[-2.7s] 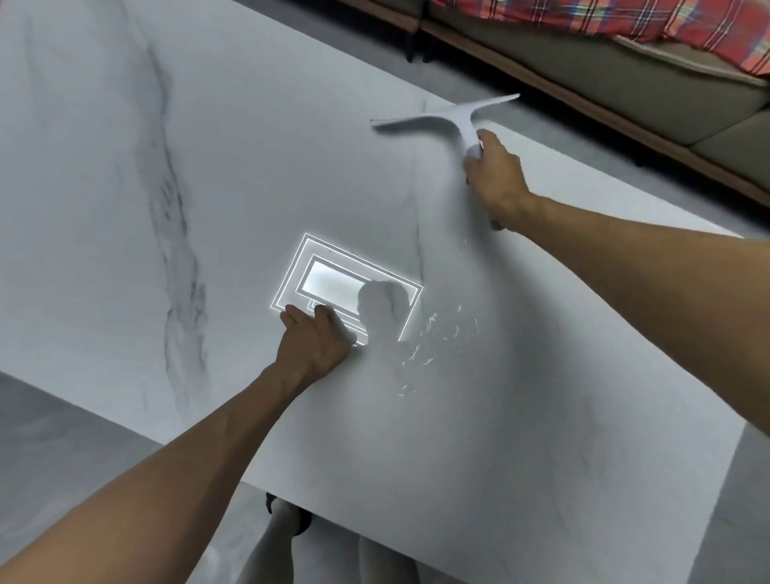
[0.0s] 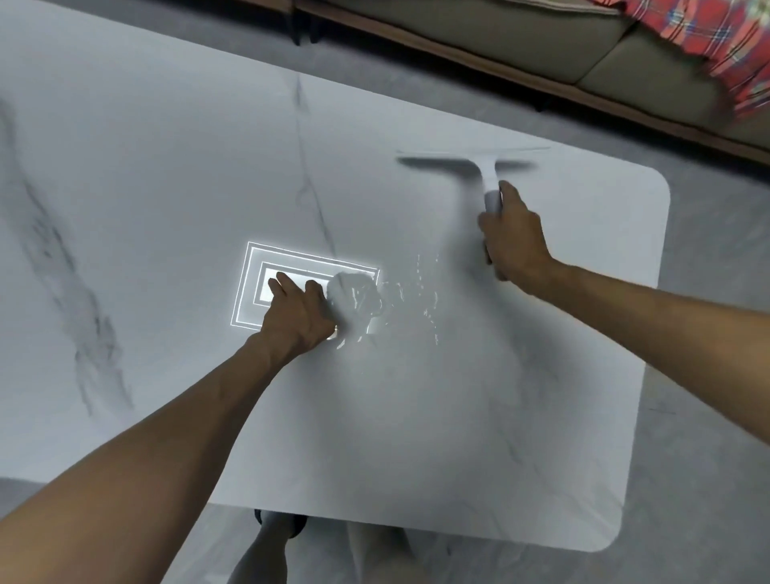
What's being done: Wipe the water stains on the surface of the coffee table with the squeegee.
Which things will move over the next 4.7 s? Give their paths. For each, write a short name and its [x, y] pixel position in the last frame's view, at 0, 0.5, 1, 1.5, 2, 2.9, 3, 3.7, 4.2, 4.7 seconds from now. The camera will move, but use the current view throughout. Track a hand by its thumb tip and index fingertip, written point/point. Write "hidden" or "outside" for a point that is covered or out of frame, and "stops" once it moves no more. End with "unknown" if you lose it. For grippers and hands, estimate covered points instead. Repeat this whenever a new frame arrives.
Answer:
white squeegee: [488, 176] [424, 256] [426, 250] [373, 393] [247, 495] [270, 508] [215, 510] [449, 443] [363, 538] [513, 499]
left hand: [300, 314]/[302, 297] [272, 366]/[264, 338] [239, 416]/[235, 401] [227, 474]/[231, 460] [176, 492]/[185, 492] [188, 506]/[186, 495] [174, 511]/[167, 501] [306, 493]/[308, 484] [293, 499]/[283, 485] [376, 510]/[364, 487]
right hand: [493, 216]/[489, 196] [449, 314]/[453, 274] [432, 281]/[428, 275] [422, 446]/[410, 405] [291, 495]/[274, 467] [312, 507]/[293, 480] [252, 505]/[235, 480] [500, 459]/[481, 436] [406, 539]/[386, 512] [574, 501]/[541, 473]

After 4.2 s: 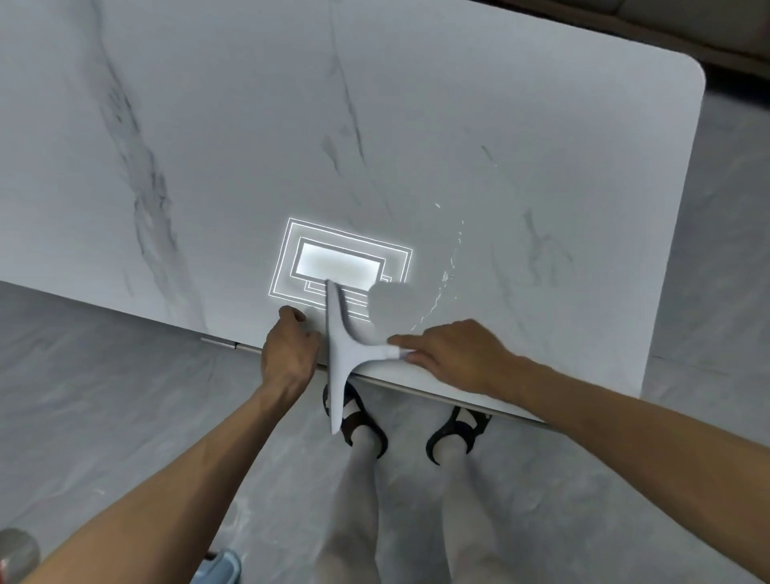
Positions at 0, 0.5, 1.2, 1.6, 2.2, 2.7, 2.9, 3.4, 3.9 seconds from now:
white squeegee: [366, 353] [514, 341] [519, 362] [601, 339] [450, 339] [589, 253] [505, 293] [393, 291] [575, 194]
left hand: [307, 330]/[298, 320] [382, 351]/[372, 335] [399, 360]/[397, 346] [401, 348]/[404, 340] [355, 356]/[355, 341] [395, 293]/[391, 299] [348, 287]/[345, 288] [306, 265]/[310, 260] [399, 207]/[393, 207]
right hand: [406, 354]/[389, 338] [575, 333]/[545, 320] [562, 354]/[537, 346] [658, 325]/[627, 320] [484, 320]/[467, 321] [634, 247]/[610, 246] [535, 285]/[514, 281] [427, 273]/[412, 275] [630, 185]/[605, 187]

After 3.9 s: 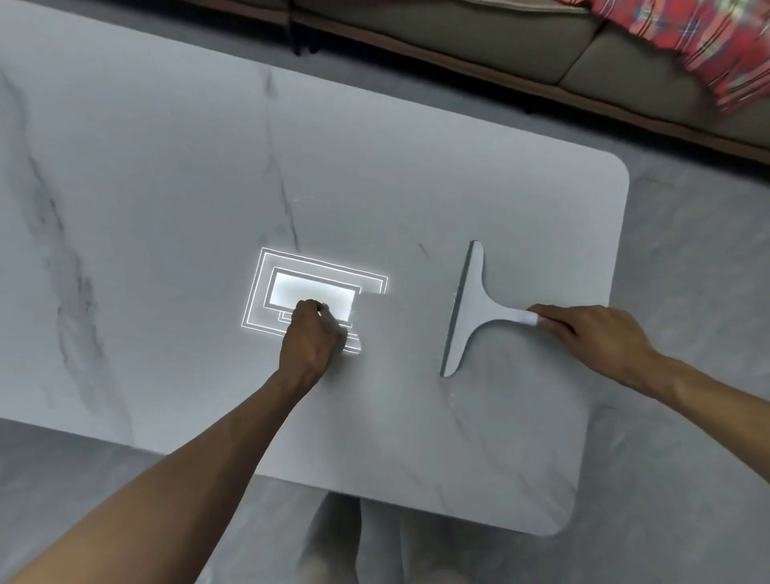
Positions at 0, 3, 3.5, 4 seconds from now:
white squeegee: [498, 312] [574, 295] [624, 199] [623, 286]
right hand: [546, 314]/[527, 304] [598, 315]/[597, 285] [619, 234]/[619, 220] [637, 278]/[616, 294]

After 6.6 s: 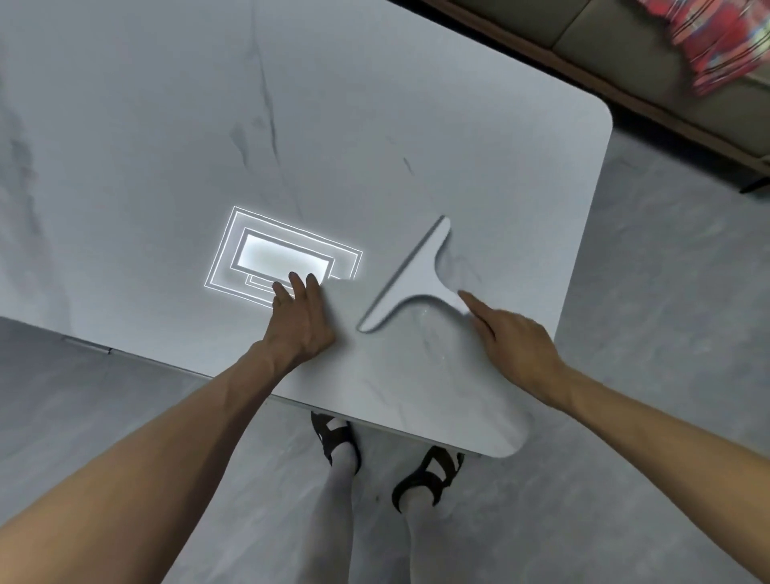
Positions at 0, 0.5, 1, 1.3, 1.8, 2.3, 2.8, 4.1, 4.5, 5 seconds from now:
white squeegee: [437, 289] [346, 337] [469, 350] [477, 396] [522, 372] [507, 404] [511, 337] [509, 287] [618, 308] [605, 236]
left hand: [323, 325]/[308, 280] [280, 309]/[270, 292] [349, 366]/[352, 336] [367, 371]/[365, 345] [396, 392]/[392, 366] [372, 368]/[369, 354] [394, 363]/[395, 342] [405, 332]/[407, 323] [457, 354]/[440, 314] unknown
right hand: [486, 317]/[473, 290] [392, 339]/[374, 322] [517, 353]/[498, 340] [524, 389]/[496, 375] [561, 347]/[540, 349] [529, 368]/[511, 372] [559, 327]/[537, 322] [554, 288]/[536, 287] [670, 327]/[651, 320] [613, 267]/[601, 256]

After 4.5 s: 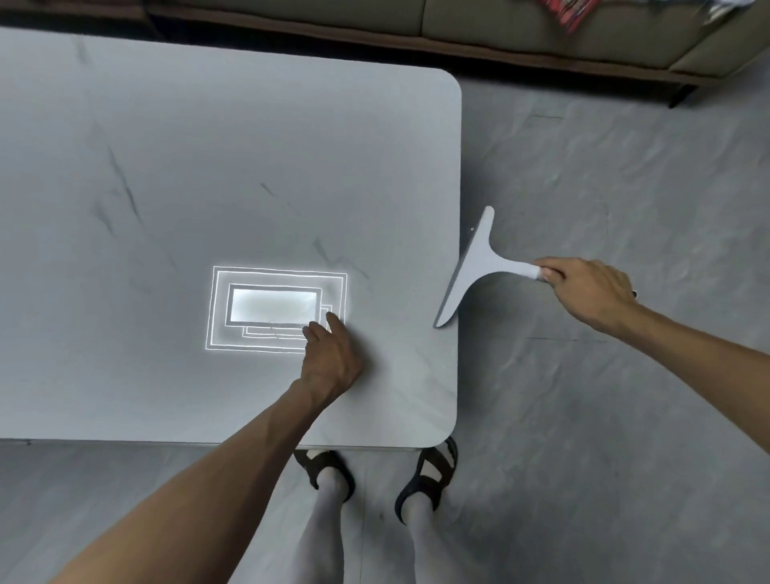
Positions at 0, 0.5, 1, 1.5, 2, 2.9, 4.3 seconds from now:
white squeegee: [498, 264] [453, 198] [491, 316] [426, 356] [475, 233] [414, 304] [504, 246]
right hand: [547, 268]/[534, 266] [467, 226]/[462, 218] [529, 331]/[516, 313] [454, 330]/[433, 326] [512, 227]/[496, 233] [461, 292]/[439, 285] [551, 240]/[555, 249]

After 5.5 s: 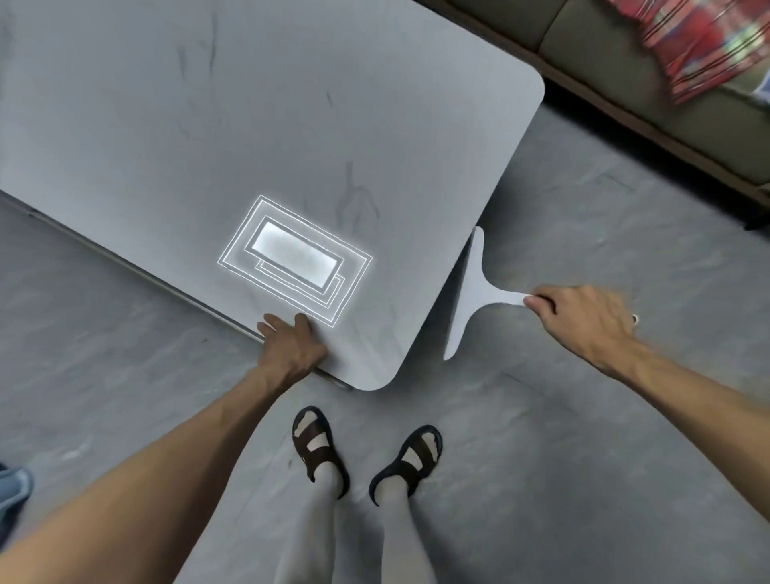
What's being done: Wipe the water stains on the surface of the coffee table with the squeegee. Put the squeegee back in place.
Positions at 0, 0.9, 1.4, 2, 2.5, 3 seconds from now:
white squeegee: [496, 295] outside hidden hidden outside outside
left hand: [306, 344]/[298, 327] outside unknown
right hand: [535, 297]/[538, 305] outside unknown

